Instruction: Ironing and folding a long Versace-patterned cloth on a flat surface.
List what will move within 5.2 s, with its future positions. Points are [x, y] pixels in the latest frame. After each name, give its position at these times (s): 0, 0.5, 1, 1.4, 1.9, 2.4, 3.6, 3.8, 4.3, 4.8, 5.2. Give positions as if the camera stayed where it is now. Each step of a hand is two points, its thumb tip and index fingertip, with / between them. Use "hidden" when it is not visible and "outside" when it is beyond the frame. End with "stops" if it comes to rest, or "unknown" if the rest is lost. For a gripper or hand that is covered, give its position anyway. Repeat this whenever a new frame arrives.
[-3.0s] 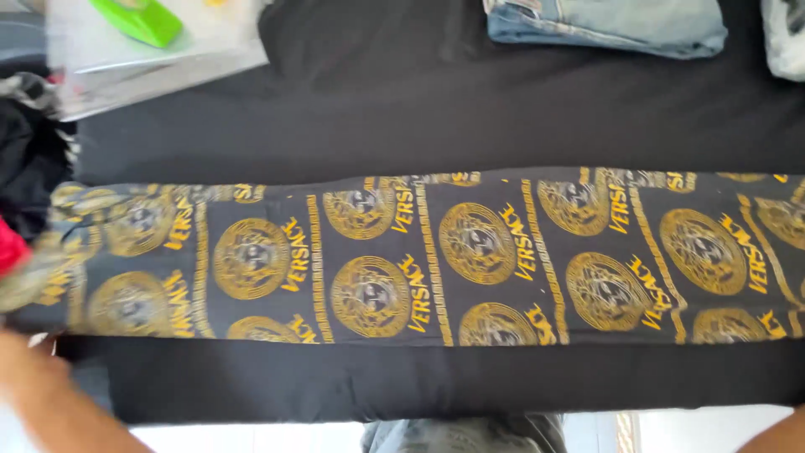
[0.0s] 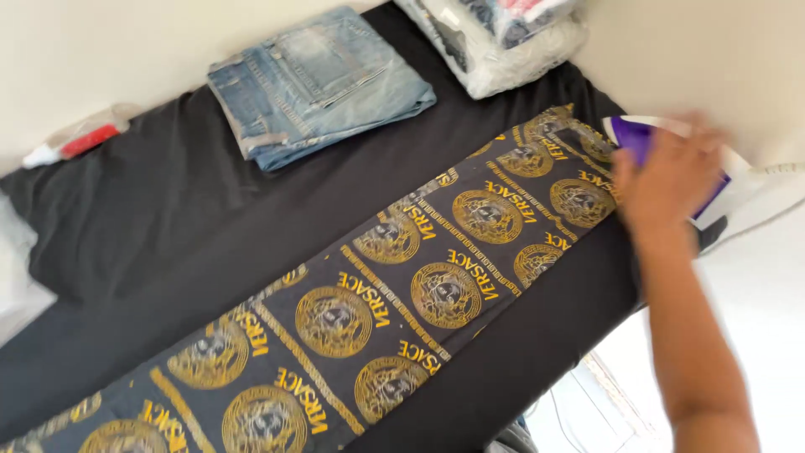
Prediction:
purple and white iron: [667, 170] [554, 232] [413, 310] [570, 224] [577, 197] [482, 221] [546, 241] [627, 187] [602, 141] [638, 168] [615, 145]

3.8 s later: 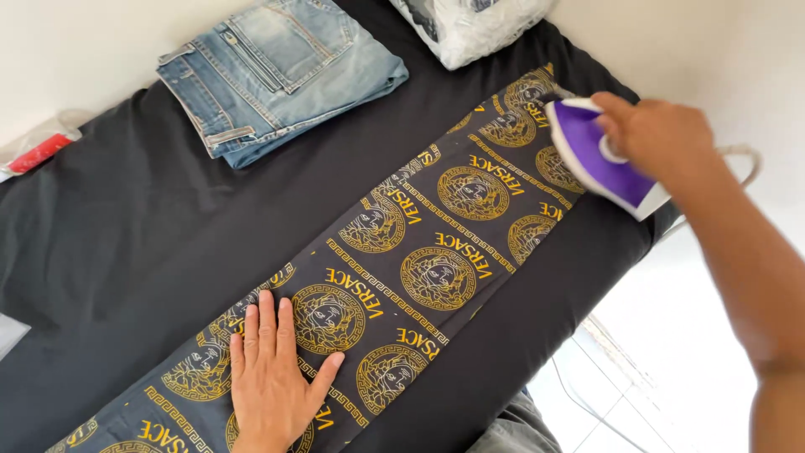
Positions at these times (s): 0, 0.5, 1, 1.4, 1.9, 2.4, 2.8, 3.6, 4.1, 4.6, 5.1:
purple and white iron: [606, 156] [577, 111] [615, 135] [591, 113] [608, 128] [636, 143] [602, 113] [578, 140] [611, 180] [521, 132] [565, 187]
right hand: [597, 125]/[597, 103] [570, 77]/[567, 56] [609, 108]/[604, 83] [583, 86]/[579, 60] [602, 99]/[599, 74] [629, 116]/[630, 90] [599, 85]/[600, 61] [567, 112]/[560, 88] [599, 152]/[592, 126] [506, 104]/[499, 82] [550, 157]/[540, 133]

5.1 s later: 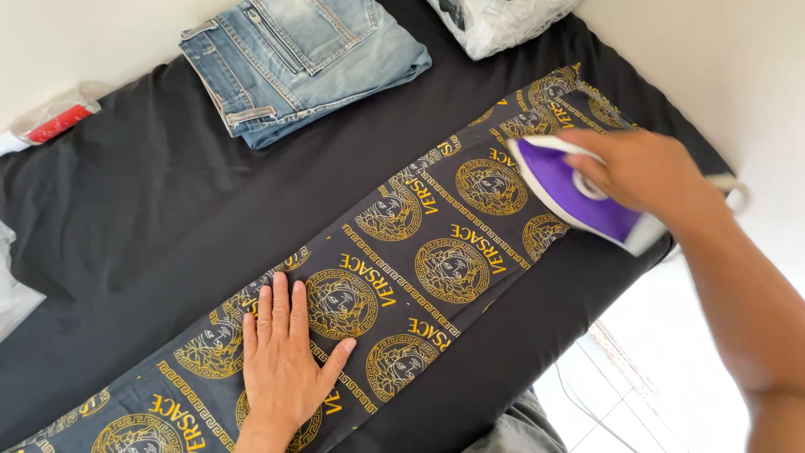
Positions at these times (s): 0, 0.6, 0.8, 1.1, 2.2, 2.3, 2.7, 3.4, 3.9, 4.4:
purple and white iron: [584, 191] [580, 225] [550, 206] [477, 158] [513, 160] [559, 135] [547, 171] [645, 162] [333, 345] [423, 225]
left hand: [351, 337]/[293, 282] [350, 338]/[292, 282] [351, 337]/[293, 281] [351, 336]/[293, 281] [353, 336]/[293, 281] [354, 336]/[294, 280] [354, 335]/[297, 277] [343, 340]/[284, 284] [199, 325]/[128, 304] [206, 322]/[138, 304]
right hand: [570, 160]/[562, 135] [565, 194]/[555, 165] [536, 177]/[526, 151] [462, 129]/[456, 107] [500, 130]/[498, 108] [547, 102]/[548, 79] [551, 159]/[545, 138] [641, 128]/[649, 105] [348, 342]/[286, 347] [401, 207]/[388, 170]

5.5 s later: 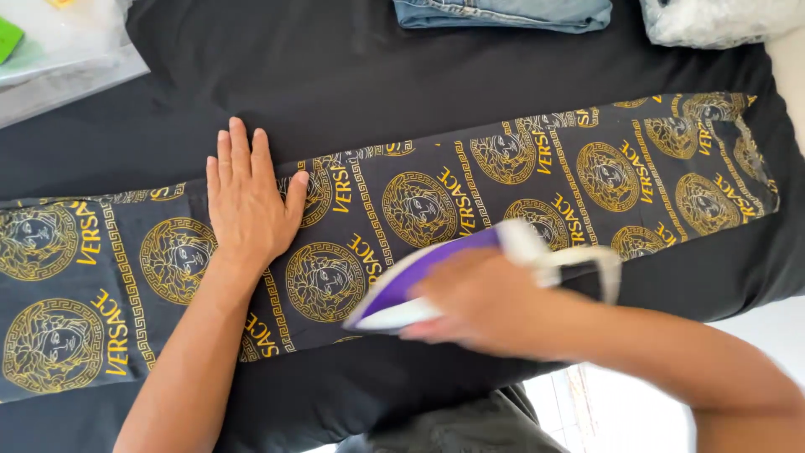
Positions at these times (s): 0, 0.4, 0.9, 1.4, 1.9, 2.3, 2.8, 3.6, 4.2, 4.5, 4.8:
purple and white iron: [443, 279] [673, 232] [367, 315] [624, 237] [411, 248] [496, 210] [507, 155] [662, 149] [240, 243] [384, 208] [662, 184]
left hand: [303, 174]/[256, 130] [306, 174]/[259, 130] [302, 175]/[255, 132] [300, 175]/[253, 130] [302, 177]/[255, 131] [300, 177]/[251, 131] [289, 172]/[243, 129] [180, 189]/[100, 140] [94, 243]/[15, 214] [92, 240]/[15, 212] [104, 242]/[26, 214]
right hand: [420, 339]/[440, 301] [663, 239]/[706, 224] [325, 404]/[358, 352] [605, 257]/[643, 227] [376, 309]/[413, 268] [462, 238]/[499, 212] [479, 158]/[523, 134] [639, 124]/[683, 129] [149, 314]/[194, 293] [340, 249]/[349, 227] [628, 178]/[669, 172]

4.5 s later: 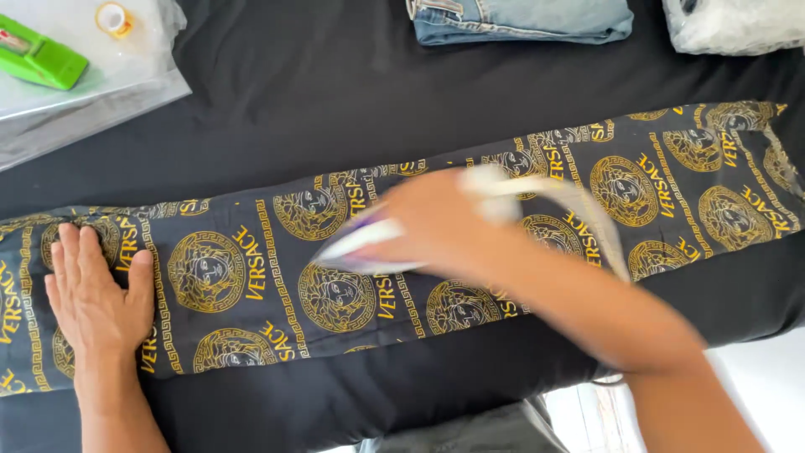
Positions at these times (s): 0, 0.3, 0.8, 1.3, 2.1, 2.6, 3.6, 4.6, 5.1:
black and gold Versace-patterned cloth: [382, 257] [382, 257] [382, 257] [382, 257] [382, 257] [382, 257] [382, 257] [382, 257] [438, 241]
purple and white iron: [409, 229] [708, 204] [377, 284] [522, 250] [348, 316] [677, 225] [315, 269] hidden hidden
left hand: [146, 254]/[85, 228] [156, 255]/[93, 229] [152, 252]/[89, 227] [150, 253]/[90, 224] [146, 246]/[86, 221] [149, 248]/[90, 224] [144, 248]/[81, 219] [289, 249]/[240, 196] [487, 257]/[467, 190]
right hand: [366, 269]/[375, 247] [669, 197]/[716, 191] [331, 350]/[369, 325] [489, 277]/[527, 259] [293, 401]/[330, 362] [660, 237]/[700, 211] [252, 344]/[281, 309] unknown

